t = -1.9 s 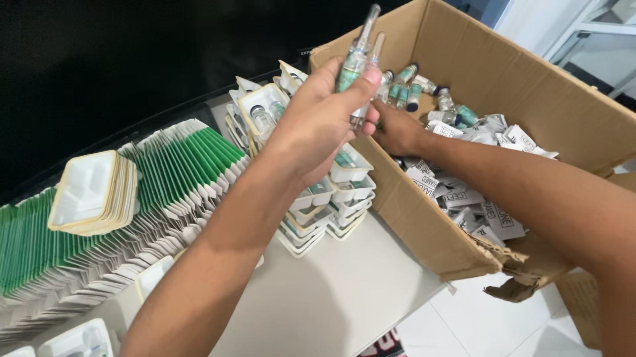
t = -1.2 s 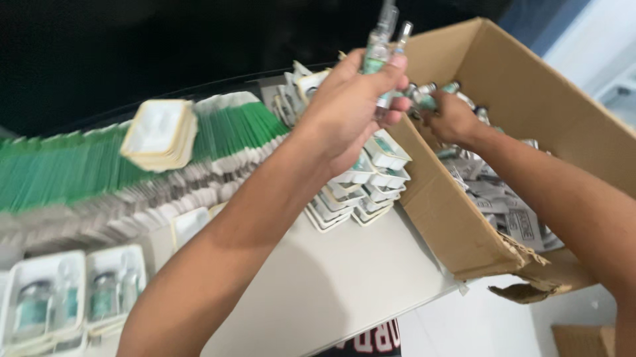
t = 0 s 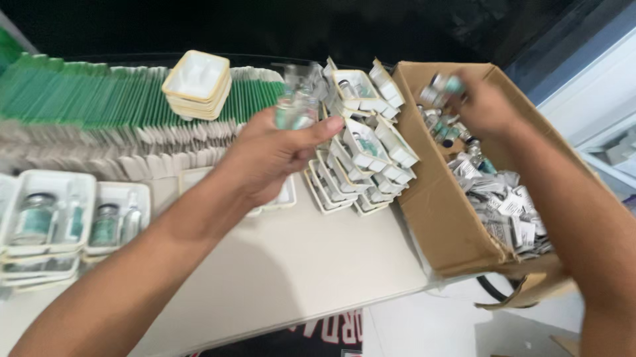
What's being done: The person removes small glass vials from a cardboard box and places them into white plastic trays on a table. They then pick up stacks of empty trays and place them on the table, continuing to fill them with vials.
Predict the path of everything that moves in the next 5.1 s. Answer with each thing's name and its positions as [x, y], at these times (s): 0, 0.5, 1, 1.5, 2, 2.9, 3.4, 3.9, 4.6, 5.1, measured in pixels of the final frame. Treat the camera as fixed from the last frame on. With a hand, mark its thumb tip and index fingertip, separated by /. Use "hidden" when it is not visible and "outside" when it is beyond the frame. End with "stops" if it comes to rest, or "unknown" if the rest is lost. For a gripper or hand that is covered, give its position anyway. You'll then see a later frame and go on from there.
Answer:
bunch of glass ampoules: [296, 104] [187, 141] [183, 217] [179, 215] [166, 208] hidden hidden [184, 220] [165, 196] [184, 201]
small glass vial with green label: [433, 94] [304, 117] [216, 197] [220, 196] [199, 193] hidden hidden hidden [195, 181] [207, 180]
small glass vial with green label: [452, 85] [339, 78] [233, 155] [240, 161] [232, 169] [254, 206] [252, 203] [251, 199] [250, 180] [272, 156]
small glass vial with green label: hidden [383, 147] [251, 210] [245, 215] [248, 216] hidden hidden hidden [259, 222] [271, 201]
left hand: [337, 124]/[325, 125] [236, 157]/[226, 116] [214, 220]/[192, 202] [212, 216]/[209, 215] [197, 212]/[197, 212] [210, 198]/[218, 208] unknown
right hand: [449, 97]/[454, 78] [339, 108]/[324, 100] [227, 167]/[218, 163] [238, 174]/[228, 173] [230, 182]/[221, 174] [224, 221]/[241, 212] unknown

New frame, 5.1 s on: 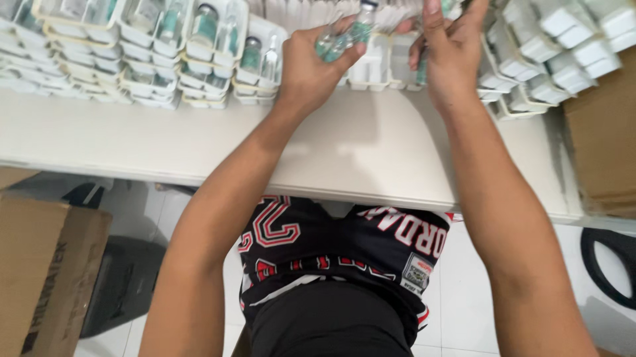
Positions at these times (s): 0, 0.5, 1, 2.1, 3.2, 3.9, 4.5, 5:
bunch of glass ampoules: [333, 45] [326, 34] [330, 44] [335, 51] [317, 32] [330, 24] [323, 39] [331, 38]
small glass vial with green label: [363, 24] [361, 18] [371, 33] [368, 40] [341, 15] hidden hidden hidden
small glass vial with green label: [447, 6] [403, 26] [402, 36] [394, 40] [390, 33] [420, 11] [414, 16] [414, 1]
left hand: [361, 47]/[350, 21] [359, 40]/[354, 19] [365, 53]/[364, 30] [366, 73]/[349, 46] [344, 45]/[332, 23] [317, 56]/[325, 24] [305, 59]/[315, 37] [308, 63]/[314, 43]
right hand: outside [386, 30]/[403, 8] [357, 74]/[381, 2] [359, 75]/[366, 18] [367, 54]/outside outside [391, 8]/outside [409, 4]/outside

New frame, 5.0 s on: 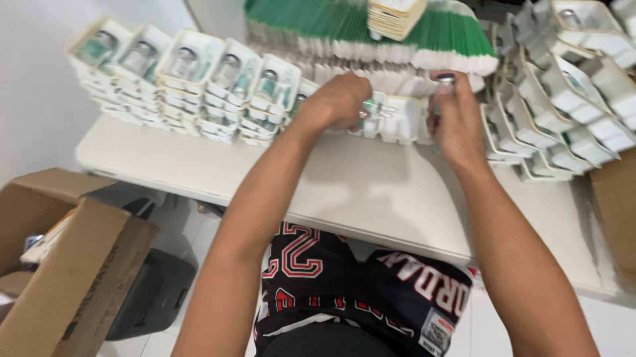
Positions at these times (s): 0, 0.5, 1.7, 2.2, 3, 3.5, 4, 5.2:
bunch of glass ampoules: [374, 108] [396, 80] [395, 98] [403, 89] [382, 89] [376, 89] [379, 88] [386, 104]
small glass vial with green label: [444, 87] [435, 88] [422, 109] [431, 96] [407, 100] [401, 99] [407, 101] [408, 102]
small glass vial with green label: hidden [439, 141] [445, 119] [448, 98] [431, 102] [427, 102] [426, 106] [436, 110]
left hand: [353, 125]/[360, 110] [429, 97]/[426, 75] [418, 117]/[412, 104] [428, 109]/[415, 100] [406, 107]/[396, 100] [400, 108]/[391, 99] [407, 112]/[398, 95] [406, 127]/[402, 104]
right hand: [440, 89]/[433, 81] [431, 93]/[437, 85] [448, 106]/[474, 68] [445, 95]/[464, 80] [423, 125]/[440, 82] [420, 127]/[439, 84] [415, 129]/[423, 81] [412, 129]/[436, 81]

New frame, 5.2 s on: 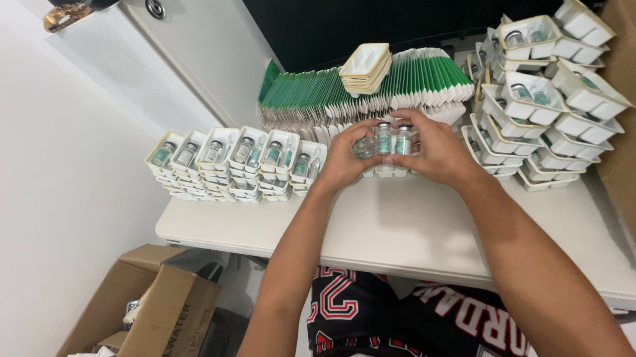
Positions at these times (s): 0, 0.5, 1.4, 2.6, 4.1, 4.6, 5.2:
bunch of glass ampoules: [364, 147] [369, 156] [368, 151] [369, 146] [349, 131] [374, 148] [381, 149]
small glass vial with green label: [384, 140] [385, 153] [390, 148] [387, 162] stops
small glass vial with green label: [403, 141] [415, 131] [399, 148] [409, 148] [389, 164] stops
left hand: [387, 161]/[377, 144] [386, 174]/[381, 150] [390, 168]/[380, 151] [390, 156]/[377, 145] [355, 130]/[346, 127] [372, 156]/[369, 152] [382, 164]/[369, 156]
right hand: [388, 162]/[397, 119] [401, 151]/[410, 113] [394, 168]/[396, 131] [407, 168]/[414, 135] [389, 167]/[408, 127] [386, 175]/[401, 143] [386, 176]/[398, 150]

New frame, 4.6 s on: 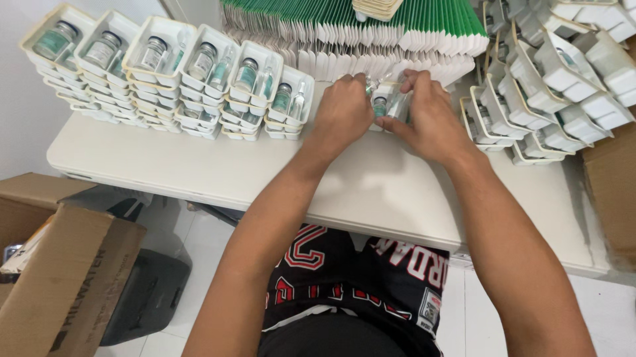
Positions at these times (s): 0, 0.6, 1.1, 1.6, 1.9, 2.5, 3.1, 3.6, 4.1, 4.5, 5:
bunch of glass ampoules: [369, 86] [383, 90] [397, 95] hidden hidden hidden hidden hidden hidden hidden hidden
small glass vial with green label: [416, 116] [416, 116] [416, 116] [416, 116] [416, 116] [416, 116] [416, 116] [416, 116] [423, 101] [392, 109] [402, 105]
white plastic tray: hidden hidden [349, 101] [349, 101] [349, 101] [349, 101] [349, 101] [349, 101] [349, 101] [366, 103] [368, 91]
white plastic tray: [421, 112] [421, 112] [421, 112] [421, 112] [421, 112] [421, 112] [421, 112] [421, 112] [429, 94] [401, 99] [407, 98]
left hand: [364, 97]/[361, 90] [371, 109]/[358, 96] [389, 66]/[419, 90] [423, 137]/[422, 103] [418, 140]/[420, 106] [415, 141]/[412, 106] [414, 136]/[383, 82] [398, 154]/[375, 79] [395, 141]/[382, 95] [384, 145]/[374, 83] [369, 120]/[362, 62]
right hand: [381, 125]/[408, 88] [379, 126]/[400, 96] [404, 86]/[410, 62] [434, 84]/[449, 67] [429, 100]/[442, 81] [430, 107]/[433, 105] [418, 109]/[419, 91] [404, 139]/[408, 94] [423, 124]/[418, 87] [395, 131]/[392, 94] [403, 135]/[399, 92]

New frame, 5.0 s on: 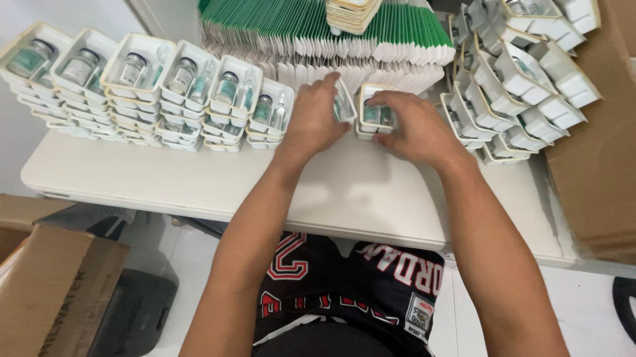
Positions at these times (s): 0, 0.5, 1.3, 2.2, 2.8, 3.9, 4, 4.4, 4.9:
small glass vial with green label: hidden [364, 86] hidden outside stops
small glass vial with green label: [371, 112] [463, 76] outside [613, 43] hidden hidden hidden hidden hidden
white plastic tray: [341, 101] [372, 64] outside outside stops
white plastic tray: [372, 134] [372, 134] [372, 134] [372, 134] [382, 122] [618, 36] [616, 44] [593, 53] [591, 57]
white plastic tray: [378, 107] [389, 103] outside [565, 55] [556, 55] stops
left hand: [345, 129]/[335, 75] [383, 98]/[375, 71] outside [456, 77]/[452, 34] [386, 153]/[384, 89] [449, 134]/[462, 43] [440, 129]/[446, 43] [445, 134]/[459, 53] [415, 98]/[429, 31]
right hand: [376, 141]/[370, 102] [384, 124]/[384, 109] outside [584, 77]/[596, 57] [398, 145]/[392, 130] outside outside outside outside/[631, 53]

